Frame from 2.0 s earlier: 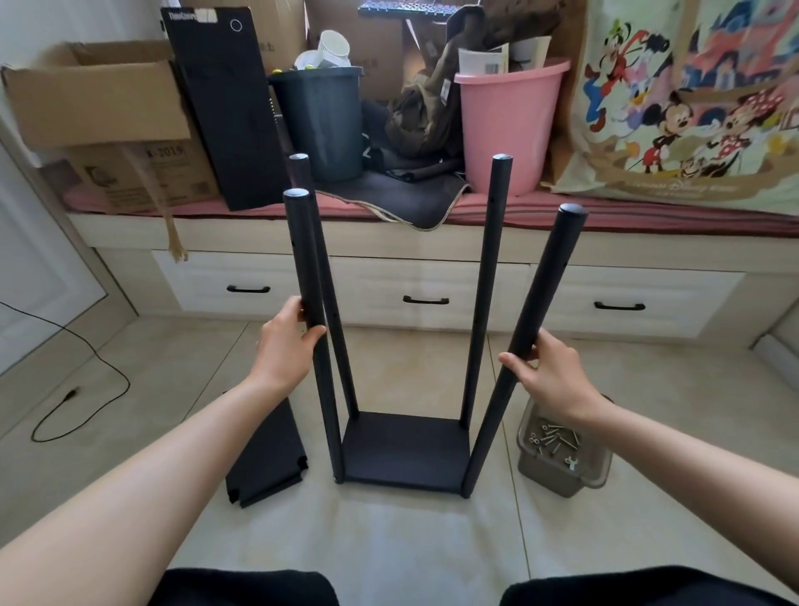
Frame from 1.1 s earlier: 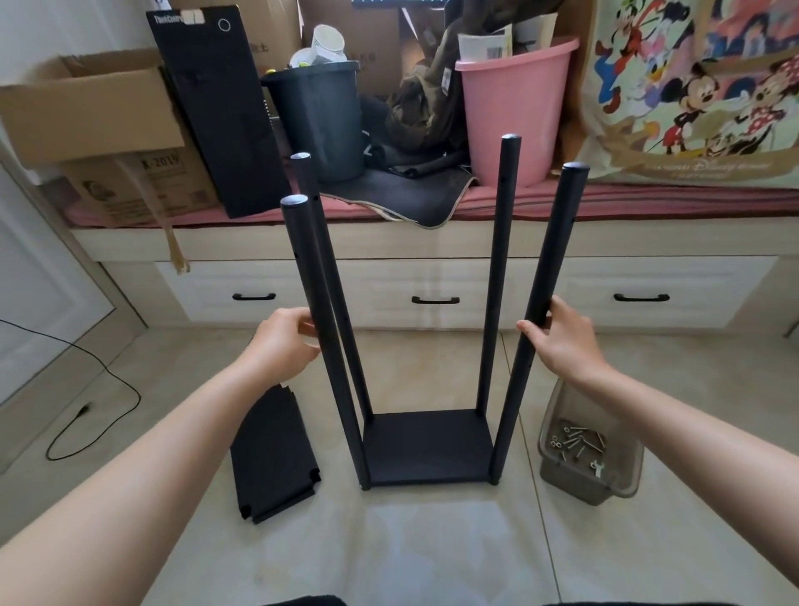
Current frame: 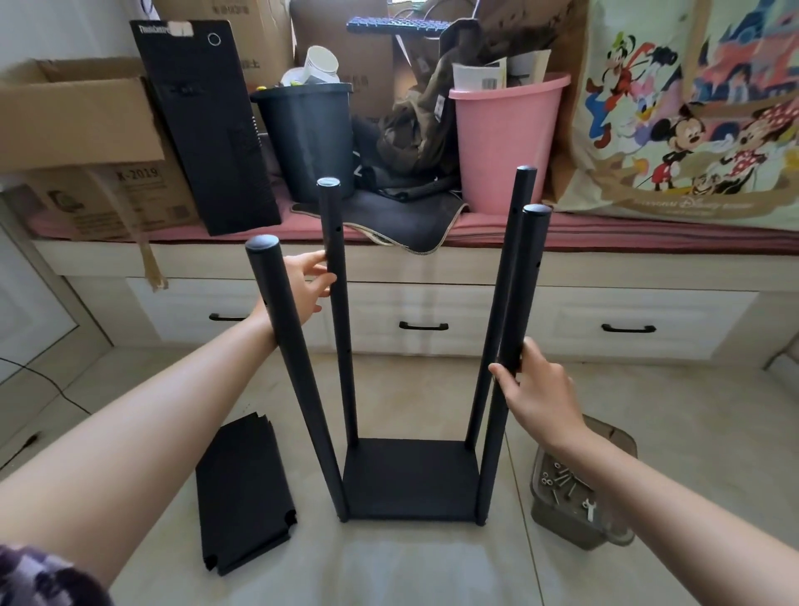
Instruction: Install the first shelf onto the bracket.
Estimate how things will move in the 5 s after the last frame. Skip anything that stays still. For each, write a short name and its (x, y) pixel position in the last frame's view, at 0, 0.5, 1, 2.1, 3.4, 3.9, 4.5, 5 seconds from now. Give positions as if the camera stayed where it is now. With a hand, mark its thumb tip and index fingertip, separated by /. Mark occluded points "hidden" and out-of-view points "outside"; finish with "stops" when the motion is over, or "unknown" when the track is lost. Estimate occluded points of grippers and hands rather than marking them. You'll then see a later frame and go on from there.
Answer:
black notched shelf panel: (245, 491) (245, 491) (245, 491) (235, 483) (109, 363) (197, 262) (379, 151) (417, 171)
left hand: (329, 272)/(327, 244) (315, 297)/(319, 296) (226, 431)/(235, 421) (227, 536)/(214, 527) (36, 407)/(26, 399) outside (209, 140)/(236, 159) (285, 153)/(292, 168)
right hand: (493, 363)/(508, 358) (506, 381)/(520, 418) (427, 470)/(447, 494) (276, 520)/(279, 513) (184, 391)/(192, 367) (358, 218)/(352, 214) (513, 121)/(504, 140) (520, 168)/(515, 171)

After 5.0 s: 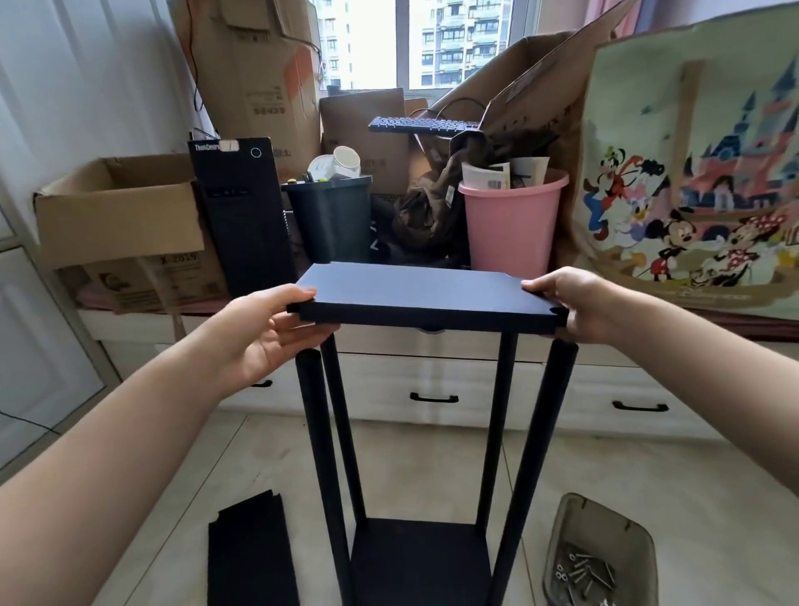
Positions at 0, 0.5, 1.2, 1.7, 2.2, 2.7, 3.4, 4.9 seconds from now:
black notched shelf panel: (427, 295) (437, 311) (436, 313) (434, 318) (431, 337) (432, 348) (434, 349) (423, 371)
left hand: (314, 294)/(319, 299) (325, 320)/(331, 333) (326, 322)/(336, 334) (328, 329)/(334, 343) (318, 329)/(341, 351) (292, 333)/(342, 372) (318, 357)/(337, 369) (339, 342)/(346, 333)
right hand: (520, 292)/(515, 295) (525, 296)/(528, 302) (522, 297)/(526, 305) (520, 307)/(515, 321) (520, 323)/(509, 336) (521, 328)/(510, 342) (520, 328)/(510, 345) (514, 353)/(501, 370)

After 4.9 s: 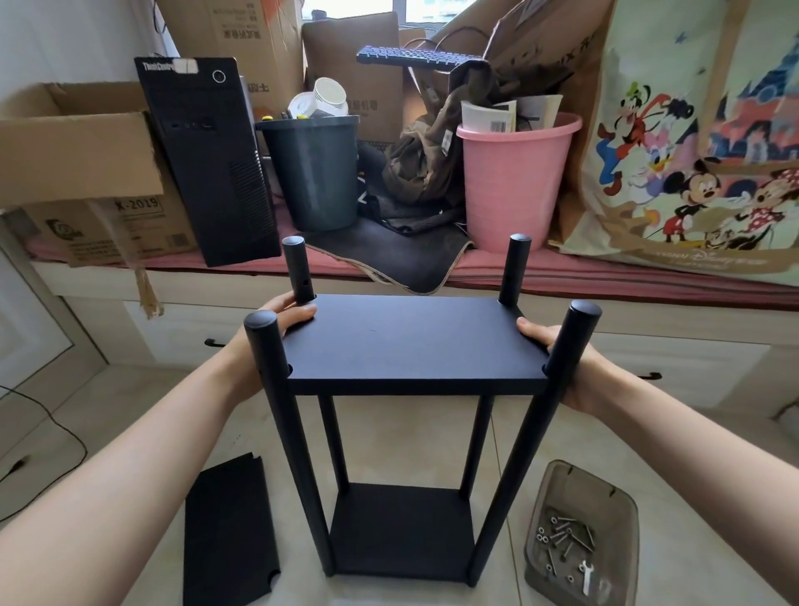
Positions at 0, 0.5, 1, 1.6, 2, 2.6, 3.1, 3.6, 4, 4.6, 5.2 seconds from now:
black four-post rack frame: (402, 525) (402, 525) (402, 525) (402, 525) (402, 525) (402, 525) (402, 525) (402, 525) (413, 549) (412, 543) (406, 539)
black notched shelf panel: (412, 341) (421, 365) (415, 383) (414, 404) (412, 417) (413, 435) (411, 440) (414, 440) (419, 441) (419, 440) (411, 440)
left hand: (318, 306)/(326, 297) (320, 334)/(327, 315) (322, 342)/(329, 325) (321, 362)/(320, 343) (323, 373)/(325, 358) (325, 400)/(328, 382) (323, 401)/(328, 386) (289, 460)/(312, 448) (322, 462)/(319, 446) (323, 453)/(319, 439) (315, 438)/(313, 425)
right hand: (516, 323)/(500, 341) (518, 339)/(503, 355) (512, 364)/(497, 379) (504, 386)/(493, 398) (502, 402)/(489, 409) (498, 418)/(485, 418) (495, 428)/(482, 425) (500, 430)/(485, 435) (504, 440)/(491, 441) (503, 448)/(495, 449) (494, 464)/(491, 467)

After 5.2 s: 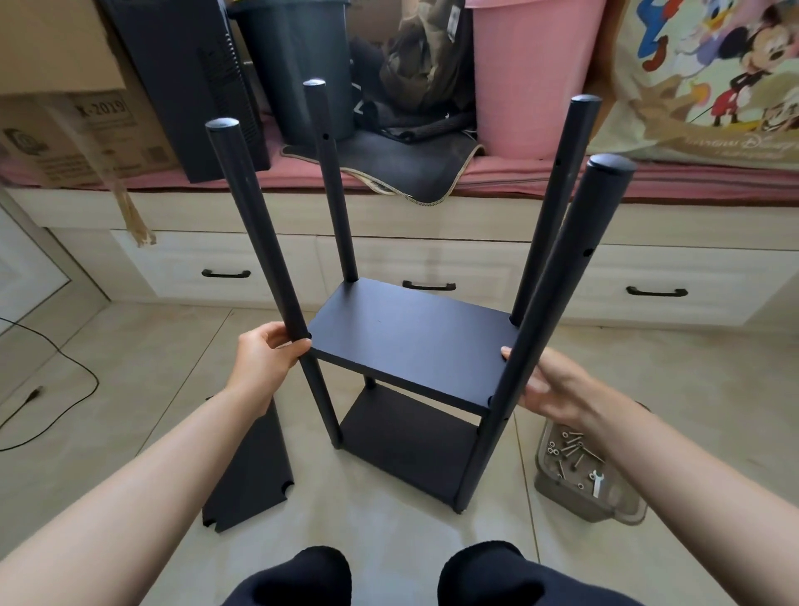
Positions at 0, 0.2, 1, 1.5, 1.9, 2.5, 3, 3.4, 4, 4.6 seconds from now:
black four-post rack frame: (408, 437) (404, 437) (374, 427) (426, 455) (416, 452) (416, 450) (418, 448) (415, 452) (414, 459) (402, 440)
black notched shelf panel: (412, 340) (410, 339) (395, 333) (407, 334) (407, 329) (409, 330) (405, 331) (412, 336) (414, 344) (409, 325)
left hand: (309, 342)/(305, 329) (315, 335)/(276, 314) (488, 439)/(459, 368) (432, 439)/(434, 368) (390, 418)/(353, 353) (386, 376)/(393, 378) (379, 382)/(394, 383) (372, 381)/(379, 398) (358, 420)/(371, 376) (328, 368)/(331, 344)
right hand: (502, 362)/(498, 361) (496, 363)/(496, 366) (482, 370)/(466, 368) (461, 385)/(454, 382) (438, 383)/(432, 379) (496, 380)/(489, 391) (490, 367)/(475, 332) (479, 339)/(468, 357) (473, 372)/(470, 375) (438, 377)/(431, 373)

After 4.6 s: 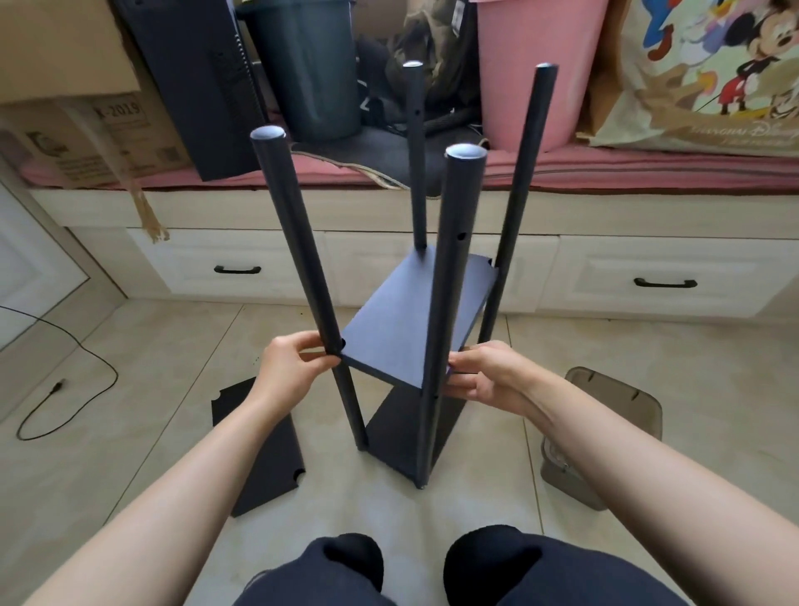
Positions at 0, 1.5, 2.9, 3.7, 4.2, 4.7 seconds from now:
black four-post rack frame: (409, 427) (424, 431) (428, 409) (422, 408) (431, 406) (449, 414)
left hand: (337, 357)/(340, 333) (384, 357)/(391, 356) (373, 362)/(378, 374) (358, 356)/(364, 360) (400, 366)/(406, 355) (420, 368)/(417, 358)
right hand: (443, 364)/(436, 361) (421, 370)/(424, 372) (514, 276)/(510, 278) (513, 278)/(519, 288) (507, 287)/(513, 280) (557, 460)/(565, 472)

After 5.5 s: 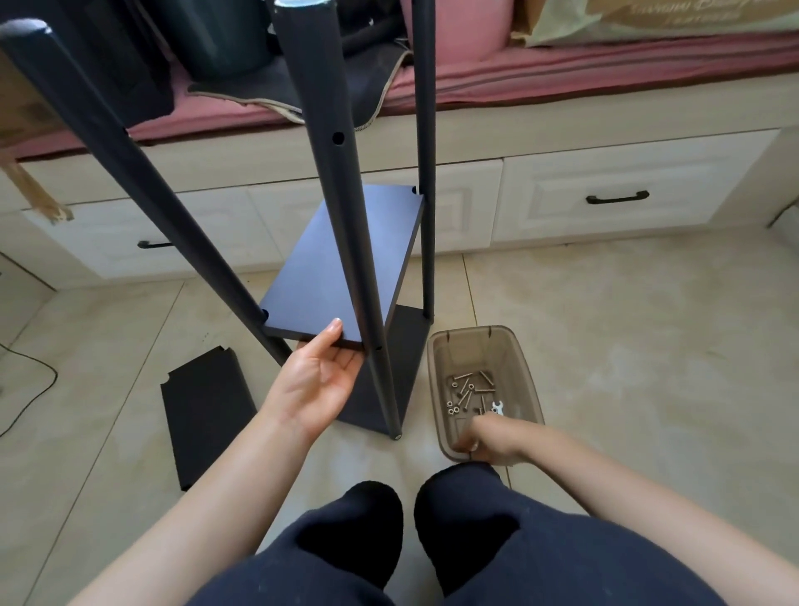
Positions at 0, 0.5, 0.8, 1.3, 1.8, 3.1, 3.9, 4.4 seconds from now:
translucent plastic hardware bin: (483, 392) (474, 410) stops
silver screw: hidden hidden hidden hidden (441, 369) (401, 348) (391, 355) (388, 353)
left hand: (344, 322)/(348, 309) (349, 327)/(357, 316) (350, 325)/(356, 310) (352, 323)/(361, 308) (361, 321)/(368, 308) (366, 323)/(369, 307) (364, 322)/(369, 309) (361, 318)/(368, 306)
right hand: (476, 452)/(473, 455) (475, 418)/(469, 414) (465, 415)/(457, 406) (465, 421)/(458, 415) (446, 371)/(448, 368) (388, 355)/(405, 348) (391, 356)/(410, 362) (387, 351)/(408, 358)

